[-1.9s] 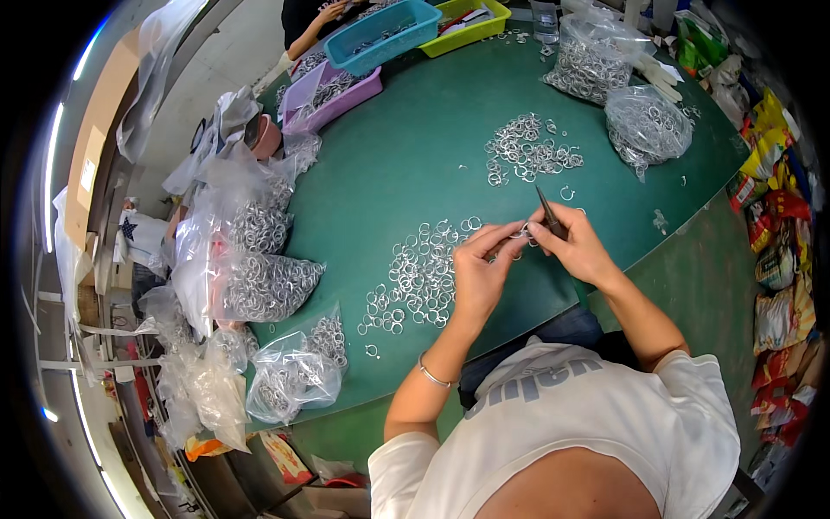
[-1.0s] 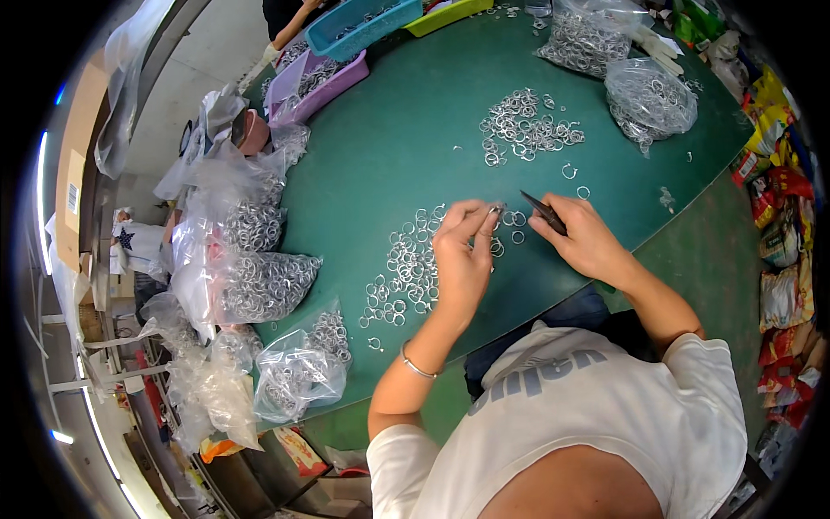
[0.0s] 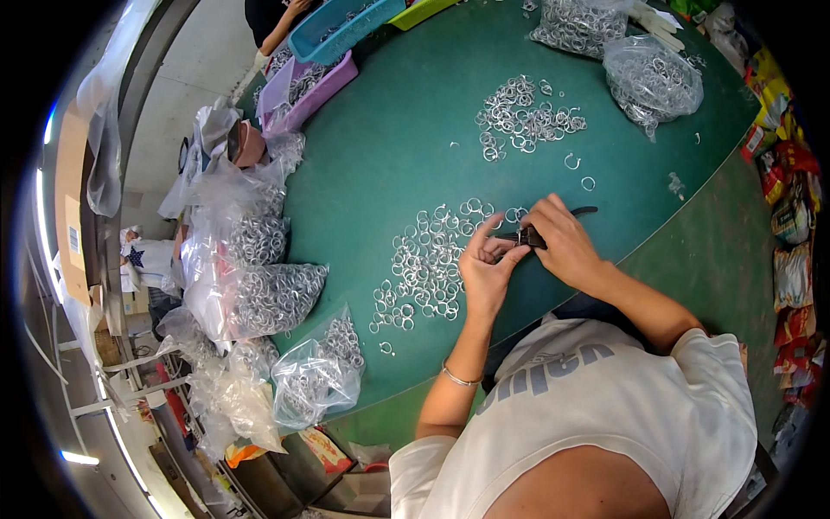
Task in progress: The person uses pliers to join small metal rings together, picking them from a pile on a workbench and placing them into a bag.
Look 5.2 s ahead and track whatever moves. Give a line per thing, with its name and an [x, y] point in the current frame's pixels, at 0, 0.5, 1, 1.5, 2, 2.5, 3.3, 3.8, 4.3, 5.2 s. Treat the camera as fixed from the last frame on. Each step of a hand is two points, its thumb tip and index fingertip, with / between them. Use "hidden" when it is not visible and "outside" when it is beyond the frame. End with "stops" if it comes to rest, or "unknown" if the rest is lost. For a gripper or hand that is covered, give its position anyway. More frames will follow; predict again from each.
green-handled needle-nose pliers: [536, 236] [534, 241] [539, 242] [550, 225] [556, 235] [574, 184] [570, 90] [565, 102] [556, 134] [548, 179]
small bunch of linked metal rings: [517, 239] [519, 241] [521, 243] [520, 236] [526, 235] [473, 252] hidden hidden hidden hidden
tangled cluster of metal rings: hidden hidden hidden hidden hidden hidden [544, 102] [536, 114] [528, 149] [505, 158]
left hand: [525, 246]/[515, 230] [521, 249]/[520, 238] [528, 252]/[525, 235] [514, 240]/[523, 231] [512, 247]/[514, 247] [471, 251]/[467, 244] [514, 118]/[505, 103] [544, 130]/[532, 105] [521, 144]/[519, 141] [501, 156]/[497, 152]
right hand: [531, 244]/[531, 226] [535, 247]/[539, 233] [540, 250]/[544, 235] [532, 224]/[527, 244] [535, 230]/[538, 227] [564, 189]/[573, 187] [550, 98]/[558, 99] [549, 107]/[560, 104] [532, 140]/[539, 132] [533, 184]/[555, 181]

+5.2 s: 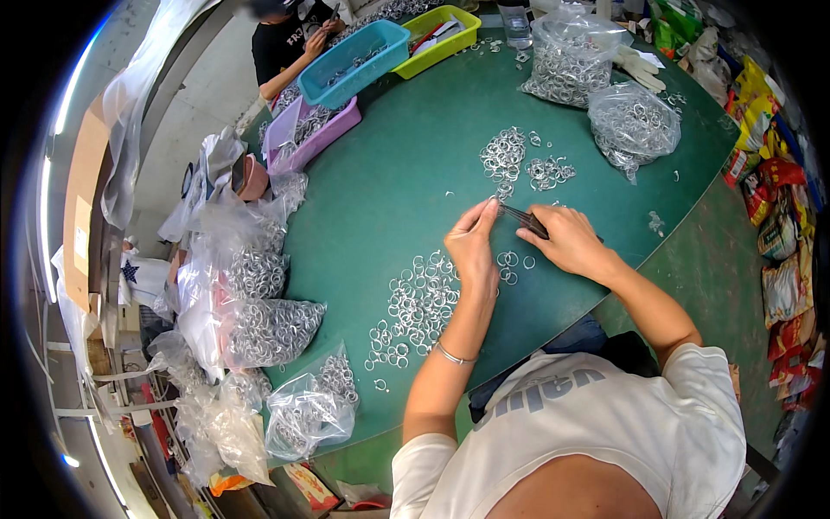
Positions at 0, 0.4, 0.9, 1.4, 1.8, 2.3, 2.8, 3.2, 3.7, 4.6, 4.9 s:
tangled cluster of metal rings: [497, 206] [510, 208] [524, 228] [519, 242] [508, 237] [508, 232] [510, 234] [509, 237] [512, 230] [509, 241] [507, 238]
left hand: [493, 205]/[490, 201] [511, 215]/[506, 206] [526, 245]/[522, 221] [524, 253]/[519, 235] [507, 237]/[507, 225] [500, 228]/[505, 223] [494, 236]/[495, 230] [496, 242]/[495, 239] [505, 234]/[503, 225] [514, 245]/[503, 220] [495, 238]/[500, 226]
right hand: [522, 230]/[542, 227] [525, 227]/[544, 225] [533, 241]/[535, 223] [536, 253]/[538, 237] [534, 248]/[542, 236] [515, 228]/[510, 232] [517, 226]/[517, 224] [516, 229]/[522, 219] [514, 229]/[514, 226] stops

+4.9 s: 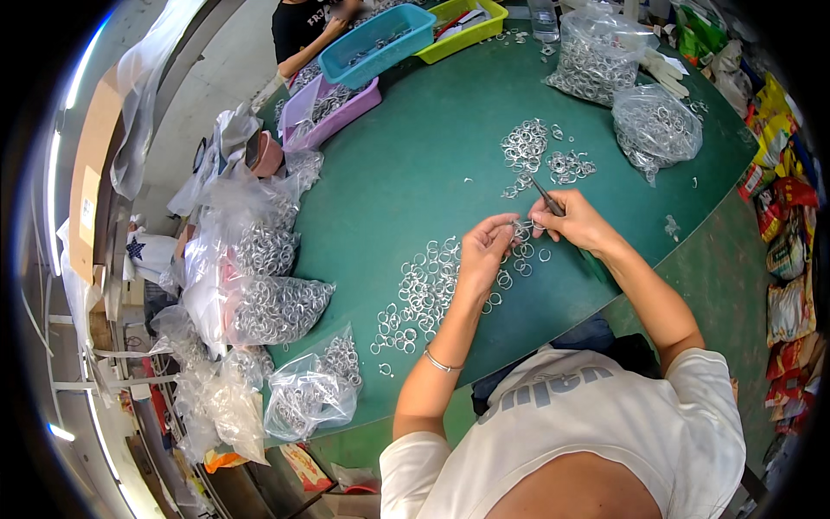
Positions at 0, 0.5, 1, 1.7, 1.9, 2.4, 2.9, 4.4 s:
green-handled needle-nose pliers: [556, 209] [557, 215] [554, 221] [546, 233] [546, 232] [553, 226] [554, 210] [552, 220]
left hand: [512, 229]/[517, 217] [531, 229]/[525, 208] [518, 217]/[514, 201] [534, 237]/[531, 220] [533, 236]/[531, 221] [521, 223]/[525, 216] [523, 216]/[530, 212] [518, 239]/[516, 222]
right hand: [531, 215]/[532, 218] [532, 217]/[532, 221] [545, 223]/[557, 216] [546, 241]/[557, 231] [547, 239]/[559, 230] [555, 234]/[567, 225] [541, 217]/[534, 225] [528, 235]/[530, 231]

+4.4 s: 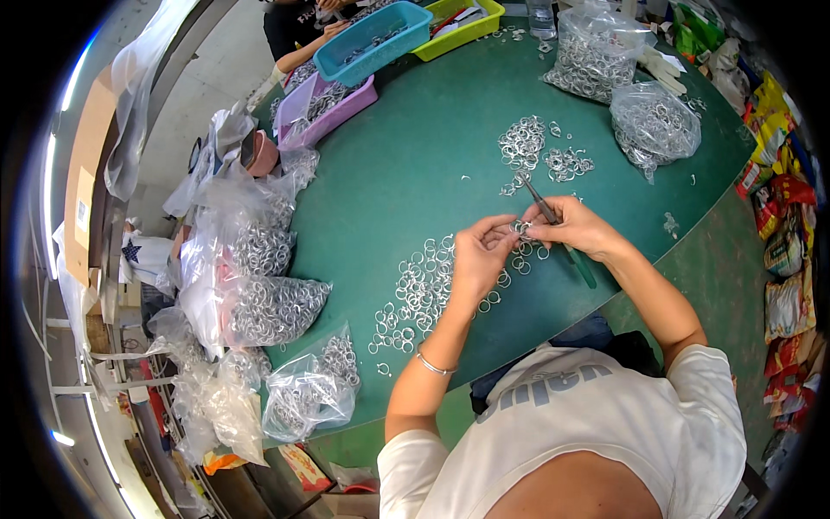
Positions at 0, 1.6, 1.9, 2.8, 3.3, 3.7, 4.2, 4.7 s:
green-handled needle-nose pliers: [551, 217] [564, 208] [555, 235] [551, 243] [548, 240] [550, 238] [558, 226] [571, 220]
tangled cluster of metal rings: [521, 230] [521, 225] [511, 220] [538, 241] [540, 239] [540, 237] [533, 222] [539, 228]
left hand: [517, 236]/[515, 218] [522, 235]/[522, 219] [517, 227]/[513, 217] [539, 249]/[534, 231] [542, 248]/[538, 230] [543, 245]/[541, 228] [524, 219]/[539, 217] [523, 234]/[525, 222]
right hand: [527, 232]/[529, 228] [541, 216]/[542, 224] [540, 246]/[554, 239] [548, 256]/[548, 238] [545, 247]/[548, 233] [547, 245]/[553, 233] [541, 231]/[541, 242] [546, 223]/[546, 225]

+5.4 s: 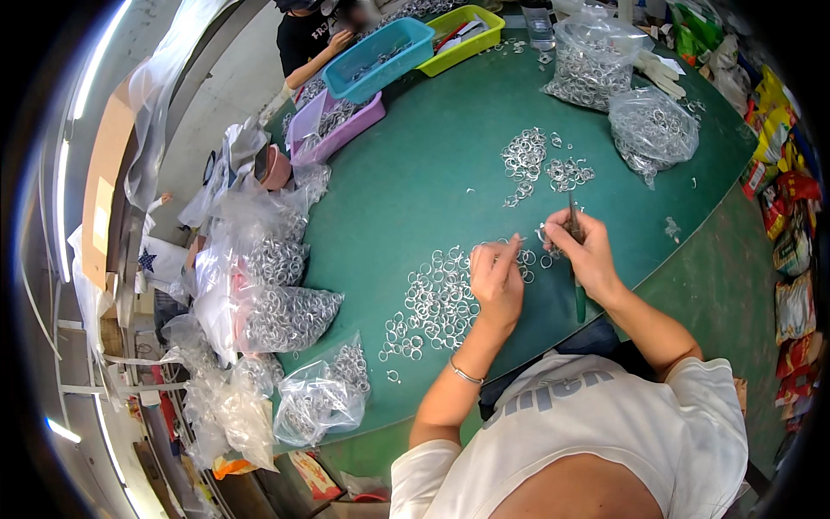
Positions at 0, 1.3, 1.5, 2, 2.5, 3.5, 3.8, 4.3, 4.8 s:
green-handled needle-nose pliers: [575, 231] [567, 235] [569, 238] [541, 254] [542, 261] [579, 242] [557, 244] [563, 245] [565, 248]
tangled cluster of metal rings: [543, 235] [532, 245] [533, 245] [512, 246] [530, 262] [524, 263] [537, 254] stops
left hand: [514, 248]/[516, 238] [527, 255]/[526, 248] [532, 256]/[530, 246] [510, 252]/[507, 244] [532, 272]/[525, 253] [515, 254]/[517, 245] [528, 260]/[530, 251] [526, 266]/[524, 262] [524, 263]/[520, 266]
right hand: [547, 226]/[545, 230] [537, 238]/[535, 240] [537, 237]/[537, 240] [533, 260]/[541, 247] [543, 268]/[541, 249] [560, 252]/[554, 255] [542, 250]/[533, 256] [543, 252]/[542, 247] [547, 254]/[546, 246]

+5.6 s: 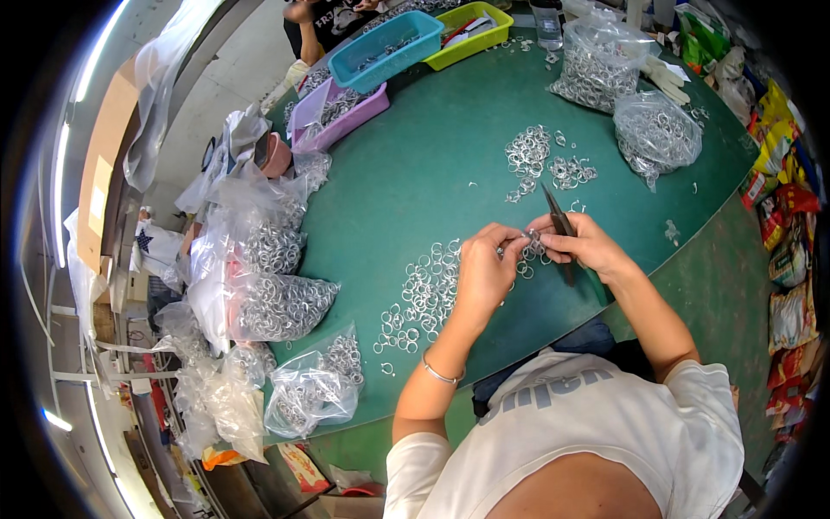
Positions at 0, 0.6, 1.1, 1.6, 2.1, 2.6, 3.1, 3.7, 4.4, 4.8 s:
tangled cluster of metal rings: [533, 244] [534, 241] [519, 233] [537, 244] [531, 237] [531, 245] [523, 241] [530, 242] stops
left hand: [521, 238]/[517, 237] [523, 245]/[522, 243] [518, 231]/[519, 238] [532, 249]/[528, 233] [524, 243]/[522, 232] [533, 252]/[531, 225] [520, 242]/[520, 233] [522, 248]/[519, 238] [517, 244]/[519, 236] [513, 242]/[522, 238]
right hand: [541, 238]/[536, 238] [543, 234]/[547, 229] [552, 238]/[553, 232] [536, 235]/[536, 234] [539, 238]/[540, 236] [537, 232]/[540, 230] [538, 226]/[545, 233] [537, 237]/[537, 240] stops

